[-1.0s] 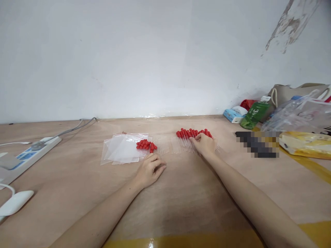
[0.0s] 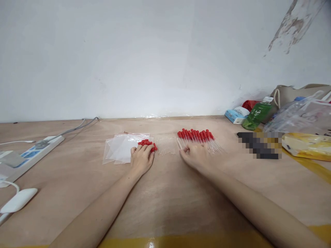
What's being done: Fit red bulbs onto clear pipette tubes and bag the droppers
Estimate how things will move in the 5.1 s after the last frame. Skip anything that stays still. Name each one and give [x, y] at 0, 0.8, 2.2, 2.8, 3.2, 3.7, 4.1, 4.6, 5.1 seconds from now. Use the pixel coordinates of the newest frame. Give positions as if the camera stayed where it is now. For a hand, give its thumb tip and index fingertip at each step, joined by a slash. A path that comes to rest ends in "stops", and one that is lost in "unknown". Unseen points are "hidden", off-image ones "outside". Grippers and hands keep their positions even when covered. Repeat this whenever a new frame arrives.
red rubber bulb: hidden [148, 149] [164, 168] [163, 163] [181, 138] [182, 136] hidden hidden hidden
clear pipette tube: [181, 147] [182, 154] [176, 166] [172, 168] [185, 146] hidden hidden hidden hidden
red rubber bulb: hidden hidden hidden hidden hidden [156, 147] [156, 147] [156, 147] [164, 162]
clear pipette tube: hidden hidden hidden hidden hidden hidden hidden [175, 146] [184, 153]
left hand: [153, 152]/[155, 147] [151, 152]/[151, 150] [167, 169]/[169, 169] [164, 166]/[168, 163] [161, 161]/[163, 156] [156, 156]/[153, 159] [156, 152]/[155, 152] [159, 146]/[155, 148] [160, 163]/[161, 161]
right hand: [182, 149]/[185, 155] [183, 156]/[185, 160] [181, 165]/[178, 168] [175, 169]/[175, 173] [183, 147]/[185, 154] [180, 141]/[182, 146] [179, 144]/[181, 147] [177, 143]/[179, 147] [186, 155]/[183, 153]

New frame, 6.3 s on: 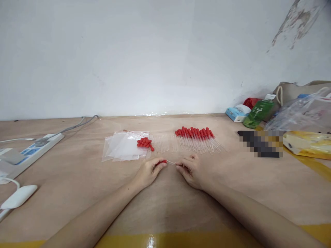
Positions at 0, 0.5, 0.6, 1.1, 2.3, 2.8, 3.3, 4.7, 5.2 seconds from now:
red rubber bulb: [163, 162] [162, 168] [162, 170] [165, 162] [177, 134] hidden hidden hidden hidden
red rubber bulb: [152, 148] [152, 148] [152, 148] [152, 148] [152, 148] [150, 151] [161, 166] [163, 168] [162, 164]
clear pipette tube: hidden hidden hidden hidden hidden [172, 143] [183, 149] [173, 168] [173, 164]
left hand: [165, 164]/[167, 162] [167, 170]/[168, 170] [167, 171]/[169, 171] [164, 164]/[166, 158] [151, 152]/[152, 150] [152, 152]/[152, 151] [157, 167]/[165, 163] [167, 169]/[168, 170] [166, 165]/[167, 164]
right hand: [178, 167]/[176, 167] [179, 166]/[175, 169] [178, 167]/[175, 170] [179, 164]/[176, 165] [176, 141]/[179, 145] [175, 142]/[176, 145] [185, 152]/[181, 150] [178, 166]/[175, 168] [177, 163]/[176, 165]

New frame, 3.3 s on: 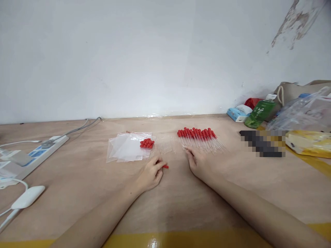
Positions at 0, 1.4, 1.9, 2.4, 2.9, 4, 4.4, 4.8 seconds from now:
red rubber bulb: [165, 166] [167, 169] [166, 164] [165, 165] [176, 136] stops
clear pipette tube: [186, 149] [177, 168] [176, 164] [176, 166] [180, 144] hidden hidden hidden
clear pipette tube: hidden hidden hidden hidden hidden [171, 145] [181, 139] [187, 146]
left hand: [161, 167]/[168, 163] [171, 170]/[172, 170] [169, 166]/[170, 164] [168, 165]/[168, 168] [167, 163]/[169, 157] [163, 159]/[159, 163] [165, 162]/[164, 163] [155, 143]/[157, 144]
right hand: [188, 152]/[184, 150] [181, 166]/[178, 168] [181, 163]/[179, 166] [184, 165]/[181, 168] [181, 144]/[182, 149] [173, 143]/[176, 146] [183, 140]/[184, 142] [189, 151]/[186, 146]

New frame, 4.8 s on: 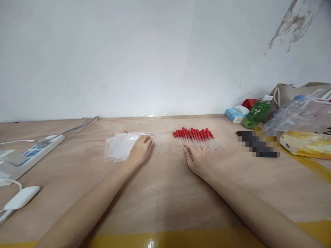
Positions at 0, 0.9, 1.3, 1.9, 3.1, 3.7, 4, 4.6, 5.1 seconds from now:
red rubber bulb: hidden [162, 155] [163, 156] [162, 160] [175, 136] [175, 135] hidden hidden hidden
clear pipette tube: [184, 147] [179, 153] [175, 157] [173, 162] [179, 143] hidden hidden hidden hidden
red rubber bulb: hidden hidden hidden hidden hidden hidden hidden [145, 141] [140, 135]
clear pipette tube: hidden hidden hidden hidden hidden hidden [170, 145] [183, 148] [184, 147]
left hand: [153, 144]/[155, 145] [162, 157]/[162, 156] [164, 159]/[164, 156] [165, 161]/[167, 160] [162, 160]/[163, 158] [164, 162]/[164, 162] [151, 148]/[153, 146] [143, 142]/[148, 140] [140, 140]/[143, 134]
right hand: [186, 152]/[183, 147] [183, 156]/[180, 155] [179, 160]/[175, 159] [177, 164]/[175, 164] [180, 140]/[181, 145] [172, 143]/[176, 146] [172, 144]/[175, 147] [185, 150]/[187, 152] [185, 149]/[185, 150]

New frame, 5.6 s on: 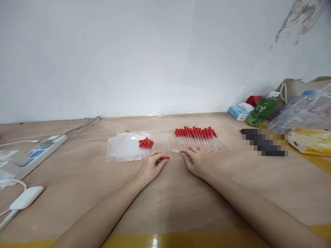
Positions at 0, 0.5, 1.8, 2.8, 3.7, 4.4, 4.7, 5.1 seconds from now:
red rubber bulb: [164, 158] [163, 156] [175, 139] [174, 134] hidden hidden hidden hidden
red rubber bulb: hidden hidden hidden hidden [146, 137] [163, 156] [163, 154] [163, 158]
clear pipette tube: hidden hidden hidden [168, 144] [173, 135] [177, 154] [175, 156] [175, 159]
left hand: [167, 159]/[169, 158] [165, 157]/[166, 157] [155, 151]/[155, 145] [148, 144]/[151, 141] [144, 141]/[148, 140] [165, 157]/[167, 157] [164, 156]/[166, 156] [167, 159]/[168, 159]
right hand: [184, 153]/[180, 153] [180, 158]/[176, 157] [181, 148]/[182, 152] [169, 142]/[172, 145] [174, 138]/[175, 140] [184, 156]/[181, 157] [182, 159]/[180, 161] [180, 162]/[179, 164]

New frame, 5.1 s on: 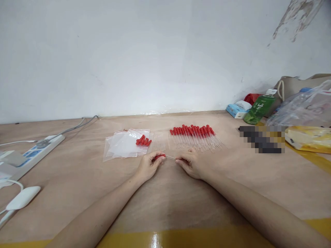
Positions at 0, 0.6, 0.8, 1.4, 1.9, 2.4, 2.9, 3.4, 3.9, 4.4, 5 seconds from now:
red rubber bulb: [160, 156] [163, 164] [162, 161] [176, 132] [173, 133] hidden hidden hidden hidden hidden hidden
clear pipette tube: [172, 158] [174, 162] [173, 161] [181, 139] [176, 140] hidden hidden hidden hidden hidden hidden
red rubber bulb: hidden hidden hidden hidden hidden hidden hidden hidden [150, 138] [155, 150] [149, 149]
clear pipette tube: hidden hidden hidden hidden hidden hidden [169, 141] [186, 147] [185, 148] [183, 149] [182, 149]
left hand: [164, 157]/[166, 157] [168, 165]/[170, 165] [167, 163]/[169, 162] [163, 159]/[164, 157] [164, 160]/[161, 163] [146, 143]/[147, 143] [145, 141]/[147, 137] [149, 143]/[150, 145] [149, 139]/[151, 139] [151, 152]/[155, 149] [149, 153]/[154, 146]
right hand: [178, 160]/[177, 162] [178, 161]/[179, 166] [177, 161]/[179, 166] [183, 137]/[182, 139] [176, 137]/[178, 138] [169, 139]/[172, 142] [171, 141]/[174, 144] [190, 149]/[192, 152] [190, 150]/[190, 151] [190, 152]/[186, 153] [188, 154]/[182, 151]

